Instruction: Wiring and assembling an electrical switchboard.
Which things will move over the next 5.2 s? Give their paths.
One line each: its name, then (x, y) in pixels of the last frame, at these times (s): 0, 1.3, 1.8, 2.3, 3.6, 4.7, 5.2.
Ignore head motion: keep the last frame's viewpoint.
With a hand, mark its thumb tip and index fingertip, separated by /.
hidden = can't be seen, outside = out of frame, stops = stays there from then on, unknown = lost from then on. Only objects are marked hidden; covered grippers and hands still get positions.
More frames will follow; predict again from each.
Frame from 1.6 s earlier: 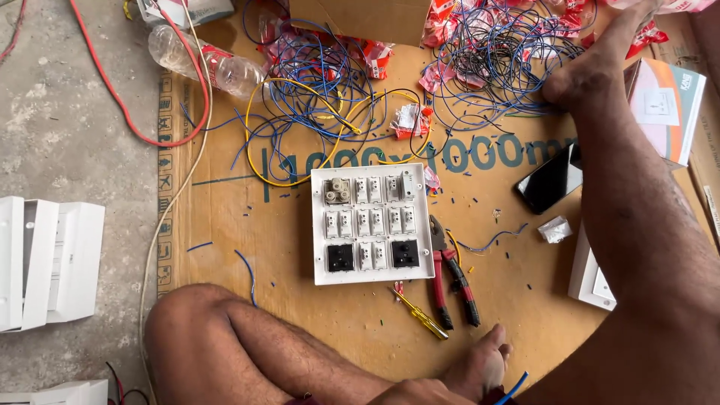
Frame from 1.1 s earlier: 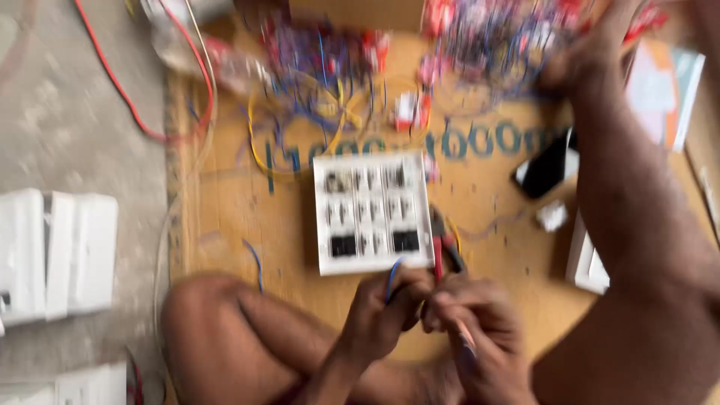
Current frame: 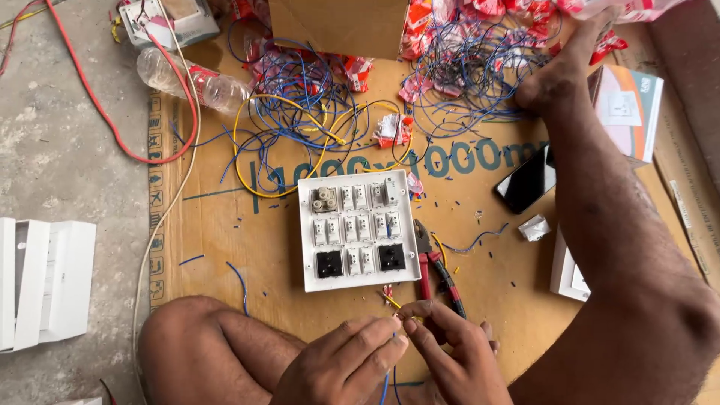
blue wire with stripped copper end: (394, 341) hidden (475, 351) (435, 283) (409, 364) hidden (463, 378)
right hand: (579, 139)/(620, 138) (577, 6)/(618, 23) (604, 12)/(586, 25) (604, 23)/(584, 30) (588, 22)/(579, 35) (576, 18)/(573, 32) (546, 37)/(550, 34)

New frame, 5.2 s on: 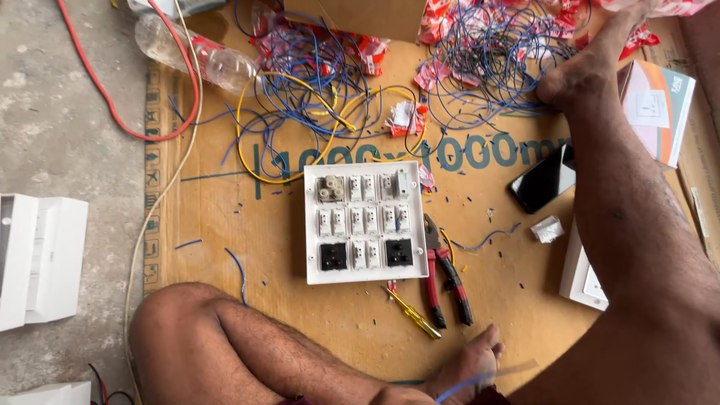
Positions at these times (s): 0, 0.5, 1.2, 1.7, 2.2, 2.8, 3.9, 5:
blue wire with stripped copper end: (467, 384) (463, 361) (428, 286) (418, 383) (415, 400) (387, 404) (386, 361) (374, 368)
right hand: (585, 26)/(586, 24) (548, 189)/(552, 160) (544, 103)/(542, 80) (413, 391)/(406, 352) (452, 394)/(446, 378) (504, 365)/(480, 337) (535, 307)/(507, 265) (536, 297)/(511, 272)

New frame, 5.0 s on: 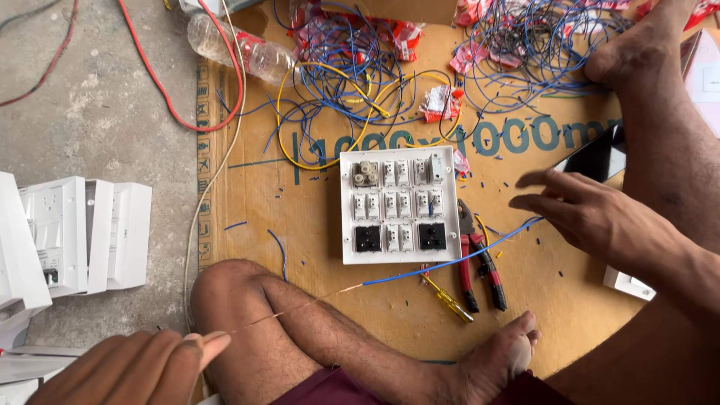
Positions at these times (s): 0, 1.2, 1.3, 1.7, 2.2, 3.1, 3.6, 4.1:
blue wire with stripped copper end: (388, 279) (369, 280) (368, 277) (378, 272) (375, 270) (370, 266) (366, 300) (369, 285)
right hand: (537, 223)/(513, 201) (515, 235)/(496, 204) (529, 230)/(499, 204) (528, 233)/(514, 206) (539, 230)/(529, 207) (544, 212)/(531, 187) (535, 268)/(505, 246) (533, 265)/(509, 243)

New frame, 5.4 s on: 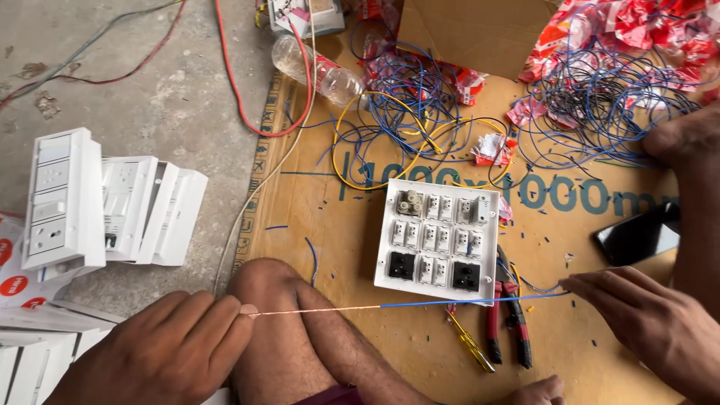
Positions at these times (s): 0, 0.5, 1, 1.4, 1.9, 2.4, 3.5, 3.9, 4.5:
blue wire with stripped copper end: (399, 305) (394, 295) (405, 309) (411, 304) (401, 310) (385, 326) (411, 343) stops
left hand: (218, 334)/(223, 309) (220, 342)/(228, 304) (225, 340)/(234, 308) (242, 343)/(248, 328) (327, 360)/(320, 337) (291, 373)/(298, 353) (370, 273)/(376, 252) (371, 266)/(363, 243) (374, 268)/(370, 247)
right hand: (604, 310)/(566, 274) (589, 311)/(558, 272) (586, 304)/(578, 278) (586, 302)/(593, 287) (421, 352)/(409, 306) (392, 335)/(386, 316) (414, 359)/(410, 347) stops

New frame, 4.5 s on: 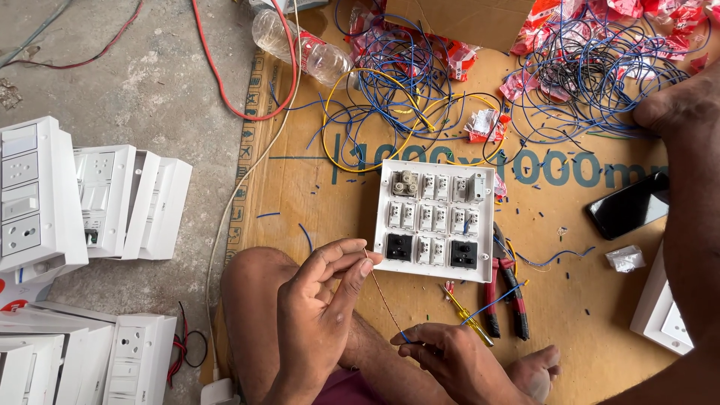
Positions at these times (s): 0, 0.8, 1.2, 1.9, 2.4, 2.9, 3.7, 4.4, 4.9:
blue wire with stripped copper end: (405, 337) (414, 335) (405, 324) (408, 274) (361, 209) (328, 162) (343, 162) (367, 166) (364, 167)
white switchboard panel with black sockets: (434, 218) (434, 218) (434, 218) (434, 218) (434, 218) (434, 218) (443, 213) (453, 216) (451, 216)
yellow tester screwdriver: (468, 318) (468, 318) (468, 318) (468, 318) (468, 318) (468, 318) (478, 294) (527, 204) (518, 197)
short blue wire stub: (466, 226) (466, 226) (466, 226) (466, 226) (475, 223) (482, 221) hidden hidden hidden
left hand: (365, 266)/(360, 243) (342, 277)/(347, 265) (311, 278)/(314, 274) (360, 257)/(383, 239) (348, 134)/(349, 128) (407, 144)/(405, 142) (422, 161)/(423, 157) (429, 165)/(428, 163) (427, 166)/(426, 164)
right hand: (408, 353)/(401, 341) (414, 346)/(406, 335) (420, 339)/(413, 327) (409, 292)/(412, 291) (487, 231)/(486, 212) (510, 229)/(501, 213) (515, 334)/(497, 305) (543, 236)/(552, 211) (537, 232)/(540, 205)

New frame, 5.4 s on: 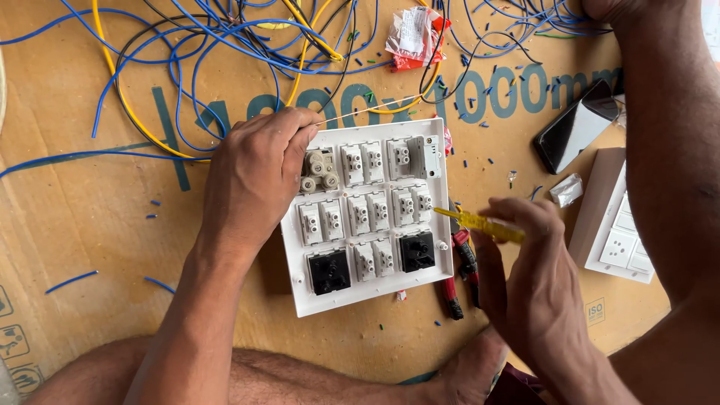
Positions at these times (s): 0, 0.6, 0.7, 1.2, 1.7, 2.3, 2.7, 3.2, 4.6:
blue wire with stripped copper end: (174, 159) (177, 157) (177, 157) (186, 155) (201, 152) (198, 155) (197, 156) (195, 156) (185, 161)
yellow tester screwdriver: (484, 225) (475, 217) (475, 217) (477, 217) (484, 217) (483, 212) (491, 209) (480, 209) (487, 210)
right hand: (480, 231)/(499, 204) (468, 237)/(480, 188) (469, 236)/(485, 189) (469, 226)/(489, 192) (463, 217)/(496, 199) (492, 223)/(512, 189) (495, 223)/(507, 181) (490, 225)/(504, 193) (500, 224)/(511, 183)

